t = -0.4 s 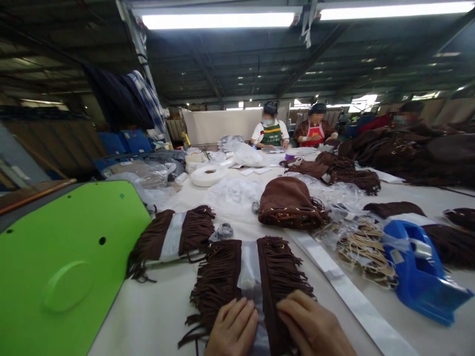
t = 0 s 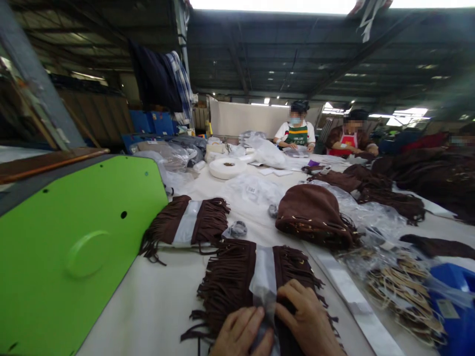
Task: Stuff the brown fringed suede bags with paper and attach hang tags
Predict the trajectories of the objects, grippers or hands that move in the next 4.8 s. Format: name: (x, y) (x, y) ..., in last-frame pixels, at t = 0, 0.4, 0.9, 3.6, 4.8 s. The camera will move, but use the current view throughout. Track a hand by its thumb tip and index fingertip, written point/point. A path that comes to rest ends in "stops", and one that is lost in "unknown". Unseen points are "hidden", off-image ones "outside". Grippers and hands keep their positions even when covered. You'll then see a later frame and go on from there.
translucent paper wrapping strip: (263, 285) (257, 283) (254, 280) (260, 282) (264, 294)
left hand: (261, 335)/(271, 330) (260, 328)/(266, 328) (259, 326)/(265, 327) (256, 316)/(261, 303) (260, 348)/(269, 337)
right hand: (276, 299)/(276, 302) (270, 284)/(263, 276) (268, 286)/(257, 279) (269, 306)/(261, 305) (274, 306)/(259, 306)

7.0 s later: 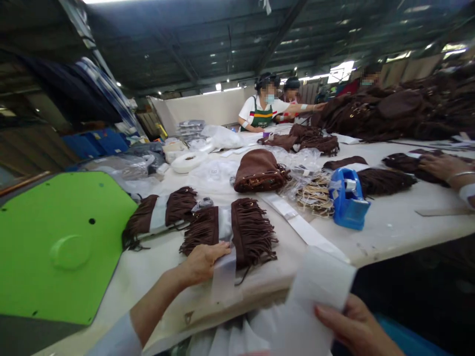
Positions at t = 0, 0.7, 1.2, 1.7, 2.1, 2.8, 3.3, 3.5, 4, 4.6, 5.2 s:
translucent paper wrapping strip: (225, 242) (220, 232) (221, 232) (223, 241) (226, 260) (228, 262) stops
white folded padding sheet: hidden (244, 267) (233, 258) hidden hidden hidden hidden hidden hidden hidden hidden
left hand: (219, 262)/(233, 253) (213, 248)/(218, 256) (215, 252)/(222, 257) (219, 263)/(228, 260) (221, 264)/(231, 253) (221, 269)/(232, 257) (229, 264)/(234, 255) (227, 265)/(234, 255) (231, 263)/(234, 255) (230, 263)/(234, 255) (228, 263)/(234, 250)

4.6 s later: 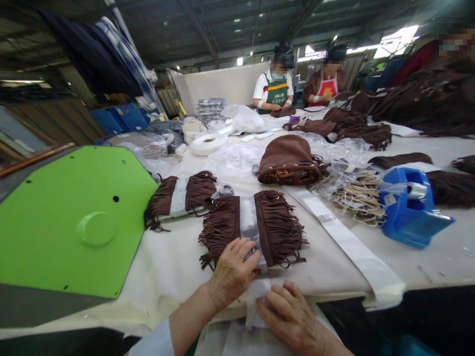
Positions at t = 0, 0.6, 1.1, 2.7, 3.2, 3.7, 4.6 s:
translucent paper wrapping strip: (255, 259) (256, 260) (254, 259) (251, 245) (250, 240) (246, 236) (248, 226)
left hand: (256, 263)/(260, 255) (253, 264)/(261, 250) (261, 266)/(260, 250) (261, 270)/(263, 265) (259, 270)/(264, 263) (246, 271)/(242, 240) (247, 257)/(254, 250)
right hand: (272, 309)/(257, 308) (262, 324)/(258, 334) (259, 329)/(260, 334) unknown

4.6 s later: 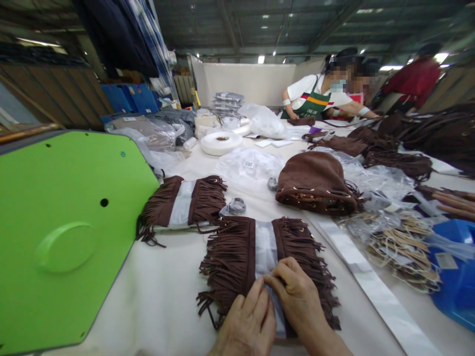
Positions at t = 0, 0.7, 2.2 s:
right hand: (266, 270)/(272, 286) outside (344, 316)/(352, 337)

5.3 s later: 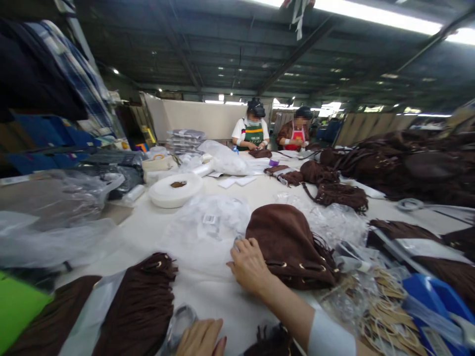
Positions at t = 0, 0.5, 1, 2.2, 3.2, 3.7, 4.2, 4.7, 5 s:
brown suede drawstring bucket bag: (286, 245) (281, 244) (250, 214) stops
hang tag with string: hidden hidden hidden (410, 303) (371, 349) outside outside outside outside
left hand: (220, 341)/(223, 326) (254, 268)/(250, 247) (237, 237)/(226, 225) unknown
right hand: (231, 262)/(232, 258) (321, 244)/(301, 226) (299, 215)/(296, 198) (415, 315)/(398, 317) (394, 336)/(374, 318) (352, 333)/(308, 323) (334, 331)/(312, 330) outside (228, 339)/(227, 349)

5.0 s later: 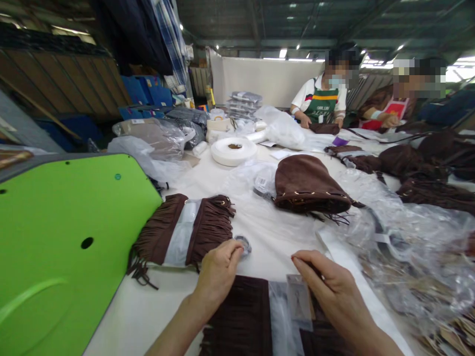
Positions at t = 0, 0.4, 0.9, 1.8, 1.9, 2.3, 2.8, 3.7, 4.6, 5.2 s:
brown fringed suede bag: (271, 321) (271, 321) (235, 304) (239, 312) (239, 313) (241, 315) (240, 317) (232, 319) (229, 316) (221, 320)
left hand: (242, 251)/(246, 259) (222, 270)/(223, 278) (221, 283)/(226, 279) (220, 281)/(227, 281) (219, 281)/(226, 281) (219, 284)/(226, 279) (220, 283)/(227, 279) (218, 282)/(226, 287) (217, 285)/(226, 279) (214, 287)/(216, 291)
right hand: (292, 262)/(287, 269) (252, 267)/(248, 277) (234, 272)/(230, 282) (235, 274)/(232, 284) (233, 274)/(229, 283) (232, 276)/(228, 286) (233, 275)/(230, 286) (228, 275)/(230, 287) (227, 272)/(229, 284) (229, 277)/(219, 277)

